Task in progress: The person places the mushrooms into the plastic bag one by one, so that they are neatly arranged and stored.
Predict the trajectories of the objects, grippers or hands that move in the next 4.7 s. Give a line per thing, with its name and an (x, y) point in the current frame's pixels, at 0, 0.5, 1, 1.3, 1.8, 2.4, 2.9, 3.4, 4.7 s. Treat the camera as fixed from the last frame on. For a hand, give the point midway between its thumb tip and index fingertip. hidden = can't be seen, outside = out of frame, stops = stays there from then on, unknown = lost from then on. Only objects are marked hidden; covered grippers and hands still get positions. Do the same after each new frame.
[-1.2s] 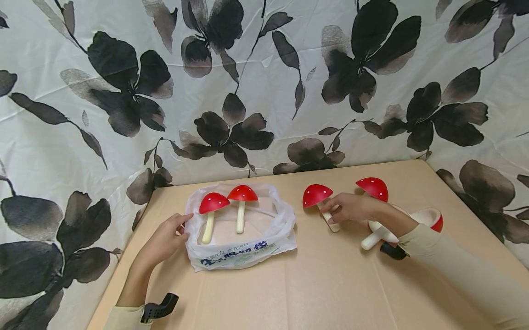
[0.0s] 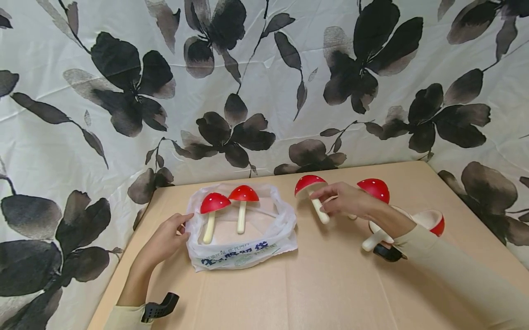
red-capped toy mushroom: (313, 192) (290, 184) (270, 182) (259, 189) (265, 198) (267, 194) (269, 196) (271, 198) (273, 202)
right hand: (315, 204) (294, 196) (271, 196) (259, 204) (261, 213) (262, 209) (264, 210) (268, 214) (277, 199)

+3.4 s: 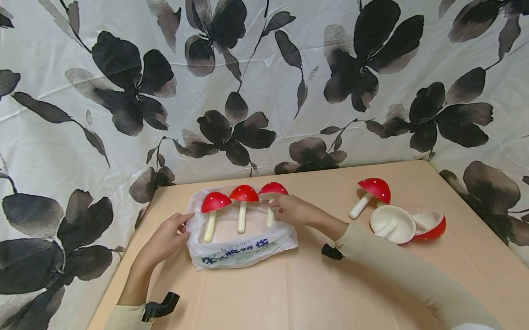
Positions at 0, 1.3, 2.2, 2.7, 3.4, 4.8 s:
right hand: (269, 212) (277, 198) (277, 191) (275, 198) (268, 230) (336, 221)

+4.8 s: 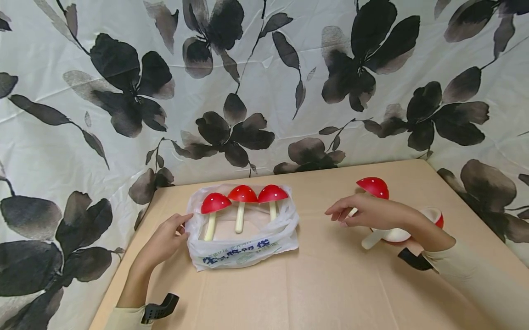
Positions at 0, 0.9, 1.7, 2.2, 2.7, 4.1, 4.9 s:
red-capped toy mushroom: (387, 234) (387, 234) (383, 225) (379, 226) (370, 223) (338, 205) (327, 201)
right hand: (334, 221) (378, 232) (376, 240) (374, 238) (371, 233) (341, 210) (330, 207)

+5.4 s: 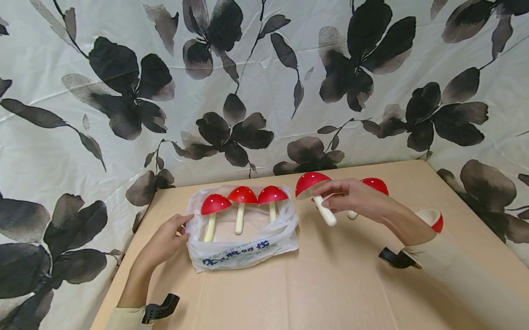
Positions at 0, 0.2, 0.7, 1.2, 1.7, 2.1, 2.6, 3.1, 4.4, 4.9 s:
red-capped toy mushroom: (315, 192) (309, 189) (290, 189) (264, 193) (246, 195) (234, 196) (218, 203) (213, 209) (205, 223) (210, 220)
right hand: (317, 200) (312, 198) (293, 197) (267, 203) (248, 204) (234, 207) (217, 215) (215, 226) (200, 217) (206, 213)

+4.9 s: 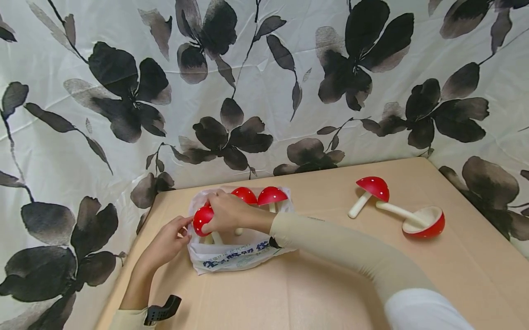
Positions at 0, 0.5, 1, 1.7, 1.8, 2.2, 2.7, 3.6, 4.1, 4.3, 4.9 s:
red-capped toy mushroom: (207, 224) (215, 217) (216, 223) (199, 234) (199, 235) (201, 234) (211, 226) (198, 233) (203, 232) (203, 232) (207, 230)
right hand: (202, 217) (211, 214) (211, 220) (210, 225) (210, 226) (214, 225) (220, 221) (213, 225) (218, 224) (219, 225) (235, 216)

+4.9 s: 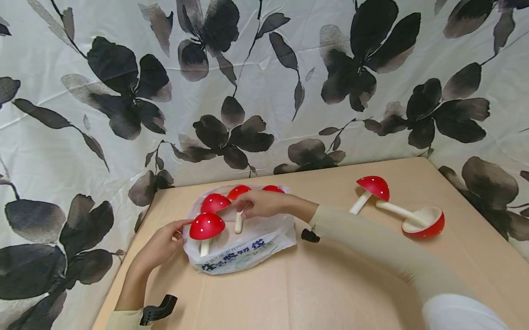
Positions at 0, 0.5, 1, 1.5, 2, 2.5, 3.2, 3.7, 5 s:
red-capped toy mushroom: (369, 192) (369, 192) (369, 192) (369, 192) (364, 191) (365, 190) (366, 187) (356, 184) (335, 178)
right hand: (236, 215) (273, 205) (324, 194) (355, 197) (361, 203) (356, 206) (352, 201) (355, 194) (341, 186)

